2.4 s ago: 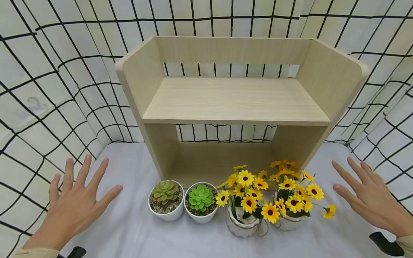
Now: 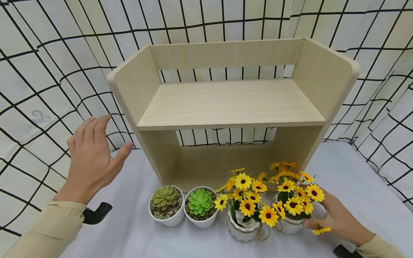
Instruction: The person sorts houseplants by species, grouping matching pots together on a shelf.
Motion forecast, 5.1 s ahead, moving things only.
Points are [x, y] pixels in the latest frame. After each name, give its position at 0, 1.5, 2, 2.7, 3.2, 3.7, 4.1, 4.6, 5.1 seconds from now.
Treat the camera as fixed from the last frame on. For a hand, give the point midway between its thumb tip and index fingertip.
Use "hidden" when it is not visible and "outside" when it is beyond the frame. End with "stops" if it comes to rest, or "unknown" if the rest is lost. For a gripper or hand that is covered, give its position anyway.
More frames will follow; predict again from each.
white pot of yellow sunflowers: [292, 204] [292, 204] [293, 205] [295, 207] [318, 187] [331, 151] [318, 101] [280, 85] [273, 74]
left hand: [113, 129] [124, 113] stops
right hand: [289, 197] [284, 204] [288, 202] [293, 204] [314, 187] [327, 151] [315, 109] [276, 82] [264, 73]

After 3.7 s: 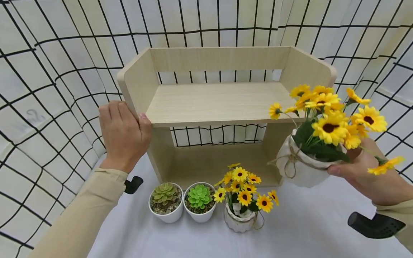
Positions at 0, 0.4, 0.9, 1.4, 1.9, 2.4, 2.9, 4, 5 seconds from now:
white pot of yellow sunflowers: [316, 143] [305, 100] [273, 86] [266, 77] [267, 74] stops
right hand: [312, 144] [302, 107] [269, 84] [257, 76] [256, 72] [257, 79] [268, 88] [274, 159] [244, 203]

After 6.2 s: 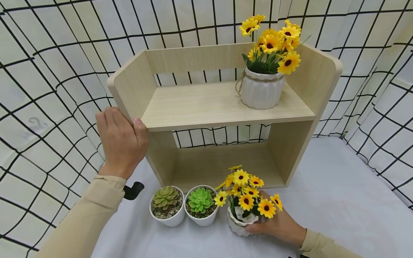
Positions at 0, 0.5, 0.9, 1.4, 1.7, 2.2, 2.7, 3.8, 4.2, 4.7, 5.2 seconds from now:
white pot of yellow sunflowers: [244, 204] [243, 204] [243, 199] [242, 182] [241, 166] [232, 145] [228, 125] [195, 76] [198, 71] [195, 67] [193, 66]
right hand: [238, 206] [237, 207] [238, 201] [238, 183] [235, 170] [227, 150] [223, 132] [191, 87] [193, 83] [187, 76] [186, 74]

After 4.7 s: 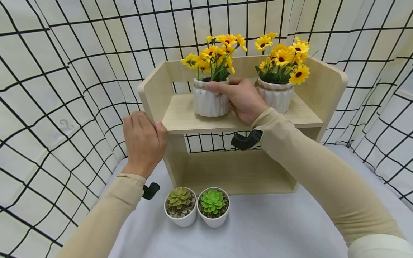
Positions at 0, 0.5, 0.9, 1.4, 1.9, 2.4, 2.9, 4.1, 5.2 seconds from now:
right hand: [204, 85] [203, 83] [202, 83] [207, 90] [214, 100] [229, 120] [235, 163] [219, 197] [210, 203]

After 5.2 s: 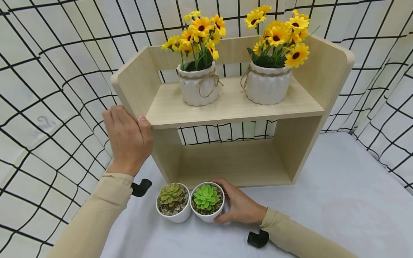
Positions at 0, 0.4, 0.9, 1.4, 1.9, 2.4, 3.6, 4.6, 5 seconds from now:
bright green succulent in white pot: [207, 201] [207, 201] [207, 202] [207, 202] [208, 200] [217, 183] [247, 154] [252, 149] [252, 148]
right hand: [203, 200] [203, 200] [203, 201] [203, 201] [204, 199] [212, 184] [241, 155] [246, 149] [246, 149]

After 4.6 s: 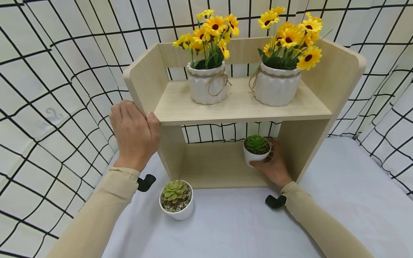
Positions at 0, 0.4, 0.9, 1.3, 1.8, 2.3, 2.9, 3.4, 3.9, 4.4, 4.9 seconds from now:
right hand: [250, 150] [250, 149] [253, 156] [254, 170] [232, 185] [202, 188] [183, 189] [175, 194] [173, 196] stops

